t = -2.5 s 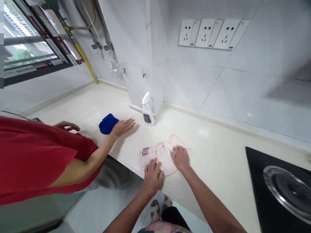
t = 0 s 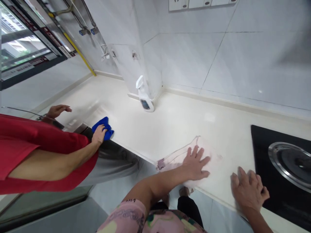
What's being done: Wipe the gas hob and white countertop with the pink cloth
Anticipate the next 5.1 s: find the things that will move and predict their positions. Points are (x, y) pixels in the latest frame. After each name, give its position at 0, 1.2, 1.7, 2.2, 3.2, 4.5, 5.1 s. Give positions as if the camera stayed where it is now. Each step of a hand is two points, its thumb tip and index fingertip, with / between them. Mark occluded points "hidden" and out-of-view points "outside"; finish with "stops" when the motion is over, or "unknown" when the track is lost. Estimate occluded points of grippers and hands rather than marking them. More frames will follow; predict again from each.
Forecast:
pink cloth: (187, 162) (165, 137) (207, 166) (155, 139) (155, 153) (197, 163) (145, 142)
left hand: (209, 174)/(208, 157) (170, 142)/(163, 133) (206, 187)/(208, 169) (145, 142)/(139, 133) (159, 157)/(153, 145) (202, 172)/(200, 156) (151, 146)/(144, 139)
right hand: (235, 174)/(239, 168) (235, 174)/(239, 168) (237, 175)/(240, 168) (236, 174)/(240, 168) (235, 175)/(239, 169) (242, 176)/(241, 171) (240, 175)/(241, 171)

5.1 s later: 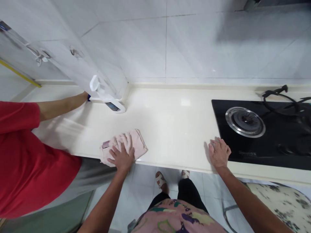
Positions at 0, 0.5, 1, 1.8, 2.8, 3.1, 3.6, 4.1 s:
pink cloth: (124, 147) (182, 150) (194, 152) (188, 144) (170, 108) (150, 108) (145, 128) (185, 119)
left hand: (132, 148)/(122, 144) (192, 156)/(183, 144) (195, 165)/(190, 151) (144, 144)/(143, 138) (139, 141)/(135, 135) (139, 142)/(135, 134) (136, 141)/(132, 135) (136, 138)/(132, 134)
right hand: (210, 145)/(211, 141) (219, 151)/(218, 146) (208, 151)/(207, 148) (199, 134)/(205, 131) (168, 96)/(174, 92) (143, 97)/(146, 92) (136, 124)/(133, 117) (190, 111)/(190, 108)

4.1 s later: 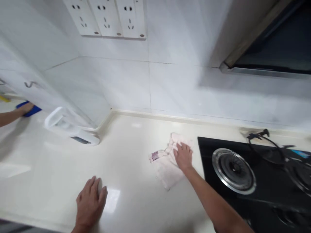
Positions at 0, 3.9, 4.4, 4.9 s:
pink cloth: (171, 161) (199, 161) (207, 193) (243, 223)
right hand: (176, 151)/(176, 145) (197, 154)/(193, 148) (213, 180)/(210, 170) (244, 208)/(248, 200)

